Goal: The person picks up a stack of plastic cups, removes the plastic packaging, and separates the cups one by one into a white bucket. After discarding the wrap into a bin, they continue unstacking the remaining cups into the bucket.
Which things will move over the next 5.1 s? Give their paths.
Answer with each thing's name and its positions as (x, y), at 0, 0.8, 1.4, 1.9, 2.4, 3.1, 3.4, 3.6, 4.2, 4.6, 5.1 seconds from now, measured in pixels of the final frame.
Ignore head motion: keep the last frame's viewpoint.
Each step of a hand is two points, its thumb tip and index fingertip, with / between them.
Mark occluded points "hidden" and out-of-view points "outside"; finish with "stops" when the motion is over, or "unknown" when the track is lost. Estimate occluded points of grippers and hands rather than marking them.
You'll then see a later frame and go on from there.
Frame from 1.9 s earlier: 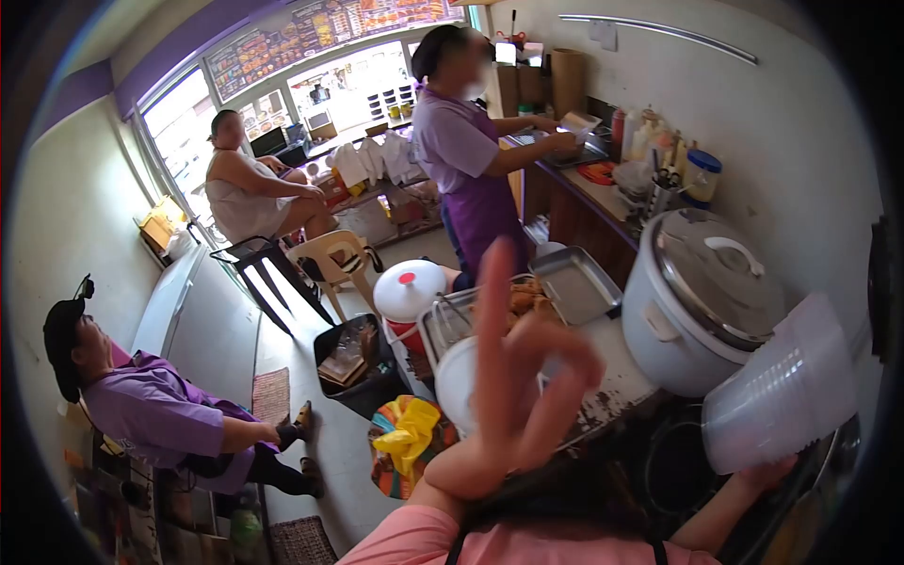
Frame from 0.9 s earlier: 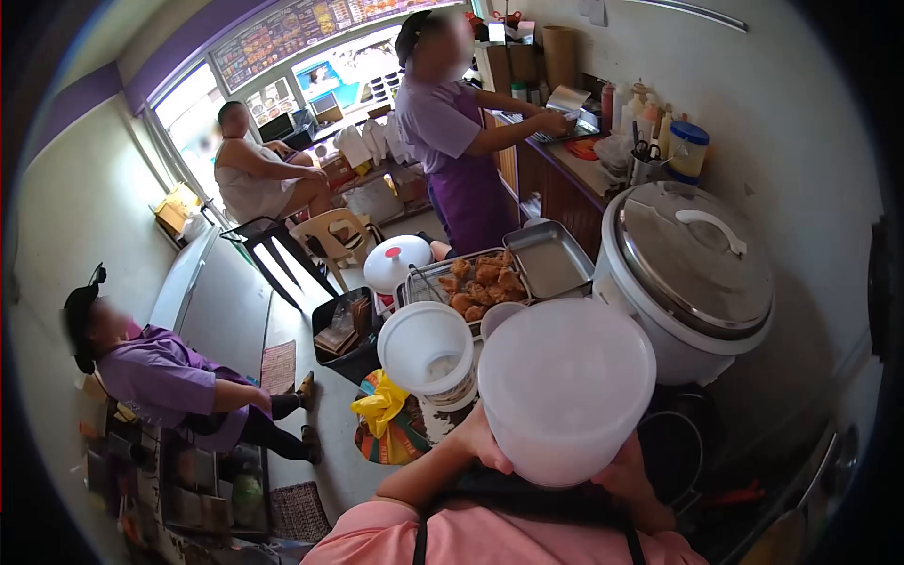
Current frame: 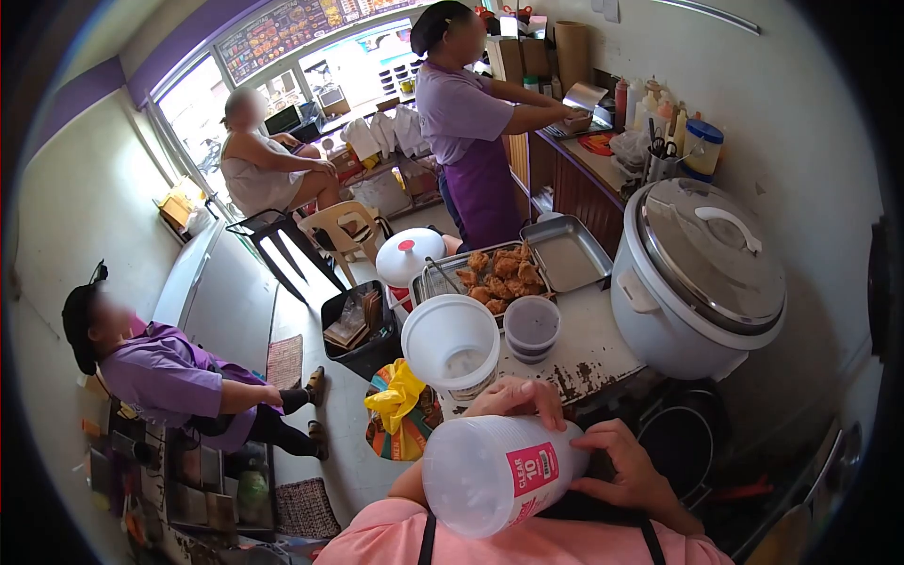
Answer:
stack of clear plastic cups: (501, 472) (484, 463) (491, 460) (476, 452) (468, 456) (450, 453) stops
clear plastic wrap with pink label: (534, 472) (487, 466) (495, 463) (479, 454) (491, 462) (487, 446) (502, 456) (494, 439) (506, 424) (518, 439) (535, 459)
left hand: (527, 376)/(545, 424) (390, 421)/(475, 425) (405, 408)/(486, 421) (387, 408)/(463, 413) (392, 404)/(466, 417) (370, 395)/(450, 405) (385, 388)/(461, 407) (389, 381)/(465, 405) (401, 382)/(473, 396) stops
right hand: (573, 488)/(577, 443) (554, 494)/(558, 460) (553, 486)/(561, 460) (544, 475)/(549, 448) (535, 485)/(553, 470) (530, 487)/(531, 463) (545, 504)/(540, 481) (552, 452)/(552, 430) (506, 487)/(492, 430) (518, 486)/(509, 434) (511, 490)/(513, 467)

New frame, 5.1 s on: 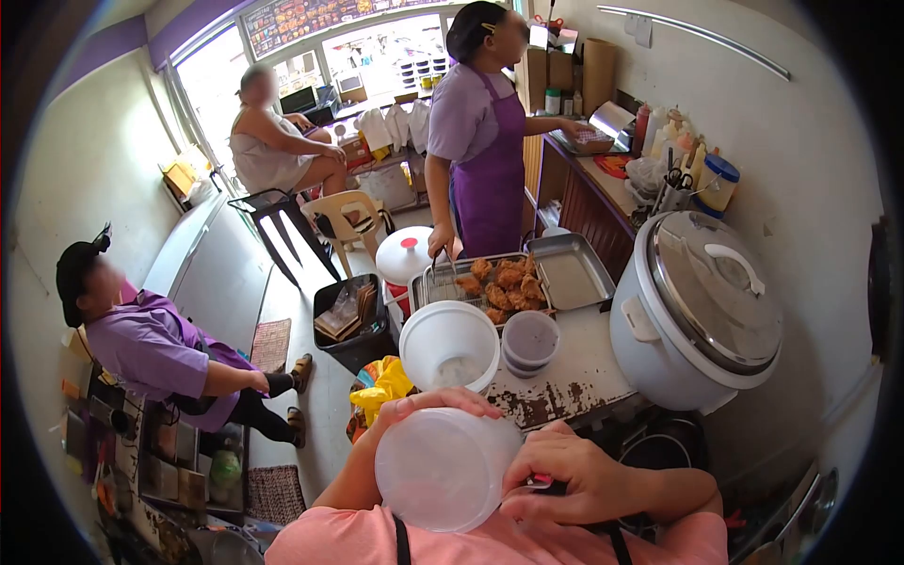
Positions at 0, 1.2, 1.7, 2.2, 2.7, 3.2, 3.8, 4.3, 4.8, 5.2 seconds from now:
stack of clear plastic cups: (446, 469) (460, 480) (479, 469) (489, 460) (492, 454) (503, 445) (495, 450) (464, 450) (457, 458) (443, 471)
clear plastic wrap with pink label: (537, 484) hidden hidden hidden hidden hidden (557, 447) (550, 448) (549, 437) (546, 438)
left hand: (406, 395)/(476, 416) (412, 419)/(488, 419) (451, 408)/(489, 412) (475, 405)/(492, 410) (481, 401)/(500, 408) (489, 400)/(505, 408) (491, 396)/(502, 401) (426, 407)/(455, 410) (384, 417)/(437, 408) (395, 391)/(439, 395)
right hand: (510, 513)/(514, 491) (535, 529)/(537, 521) (520, 516)/(538, 493) (520, 491)/(520, 477) (506, 506)/(511, 478) (482, 494)/(492, 467) (493, 514)/(487, 504) (541, 506)/(542, 499) (536, 492)/(537, 485) (534, 501)/(536, 496)

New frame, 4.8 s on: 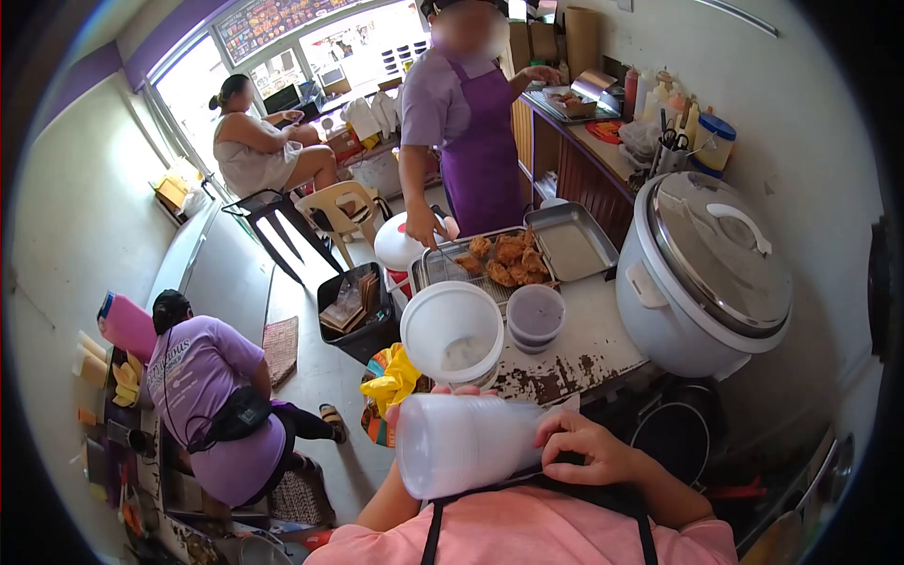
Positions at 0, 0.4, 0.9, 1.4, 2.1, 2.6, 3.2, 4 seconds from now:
stack of clear plastic cups: (466, 444) (452, 458) (438, 482) (439, 487) (455, 501) (460, 472) (530, 420) (608, 336)
clear plastic wrap with pink label: (559, 415) (556, 417) (551, 420) (574, 336) (664, 318) (782, 444) (647, 488) (662, 371)
left hand: (389, 407)/(441, 393) (397, 380)/(442, 380) (407, 426)/(491, 409) (406, 441)/(497, 423) (394, 459)/(499, 430) (450, 403)/(504, 401) (522, 378)/(553, 377) (572, 341)/(590, 335)
right hand: (550, 475)/(550, 467) (547, 485)/(549, 479) (598, 453)/(604, 445) (622, 336)/(626, 329) (695, 275)/(696, 274) (777, 393)/(763, 388) (614, 448)/(609, 442) (660, 345)/(653, 347)

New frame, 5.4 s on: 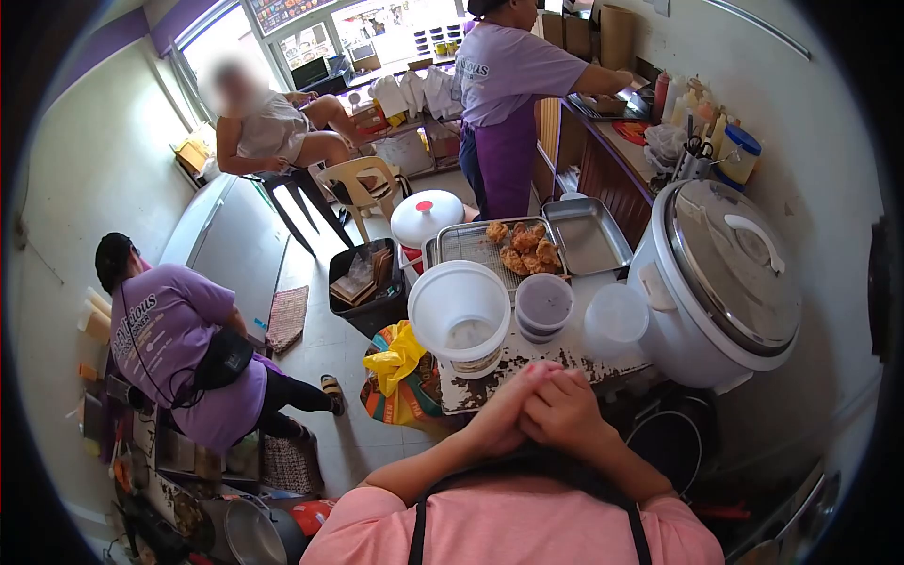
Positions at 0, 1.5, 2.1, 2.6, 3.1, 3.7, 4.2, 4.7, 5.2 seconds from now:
clear plastic wrap with pink label: hidden (525, 366) (411, 310) (348, 276) (306, 267) (285, 249) (327, 248) hidden hidden
left hand: (526, 360)/(554, 364) (515, 409)/(531, 387) (344, 298)/(372, 293) (329, 280)/(317, 245) (306, 271)/(298, 273) (288, 253)/(284, 253) (324, 247)/(321, 247) (352, 306)/(353, 306) (292, 342)/(293, 339)
right hand: (524, 411)/(531, 406) (554, 356)/(493, 289) (372, 316)/(350, 298) (353, 291)/(333, 280) (339, 286)/(325, 265) (460, 261)/(455, 240) (485, 258)/(482, 240) (505, 270)/(501, 259) (662, 291)/(658, 291)

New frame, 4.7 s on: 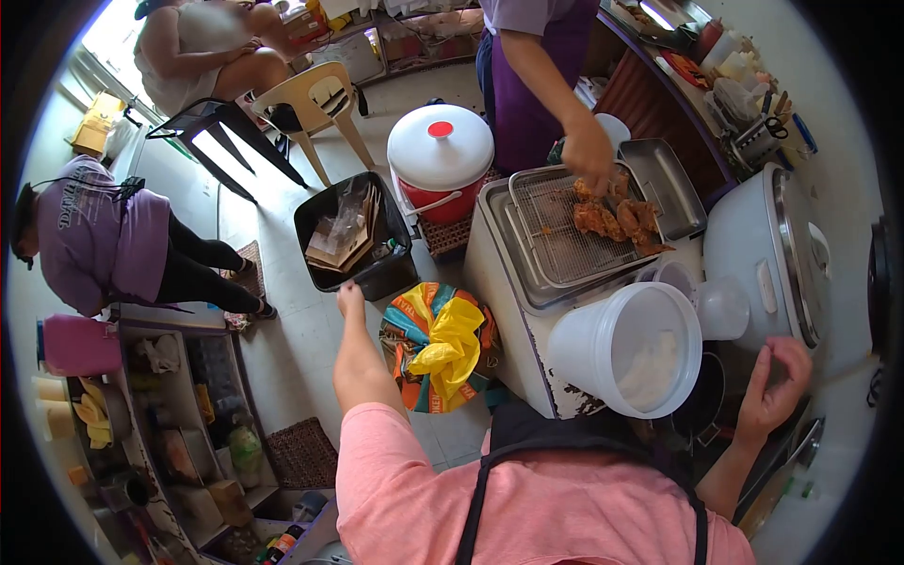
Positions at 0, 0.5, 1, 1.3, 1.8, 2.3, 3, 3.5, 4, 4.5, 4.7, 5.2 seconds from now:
stack of clear plastic cups: (720, 309) (720, 309) (720, 309) (722, 307) (739, 368) (749, 426) (769, 447) (775, 448) (776, 449) (719, 427) (729, 417) (738, 349)
single clear plastic cup: hidden hidden hidden hidden hidden hidden hidden hidden (770, 413) (799, 409) (768, 439) (764, 357)
left hand: (353, 283)/(352, 280) (301, 373)/(299, 365) (728, 503)/(751, 478) (736, 339)/(701, 330) (723, 381)/(709, 357) (706, 425)/(709, 372) (738, 407)/(721, 398) (742, 410)/(723, 400) (759, 417)/(729, 384) (702, 388)/(695, 386) (706, 382)/(715, 384) (707, 330)/(720, 331)
right hand: (772, 355)/(776, 348) (831, 366)/(825, 357) (738, 335)/(729, 327) (722, 307)/(708, 295) (733, 350)/(725, 332) (751, 397)/(746, 366) (785, 420)/(772, 387) (787, 427)/(783, 381) (785, 425)/(780, 373) (823, 421)/(817, 372) (794, 420)/(773, 397) (792, 360)/(771, 331)

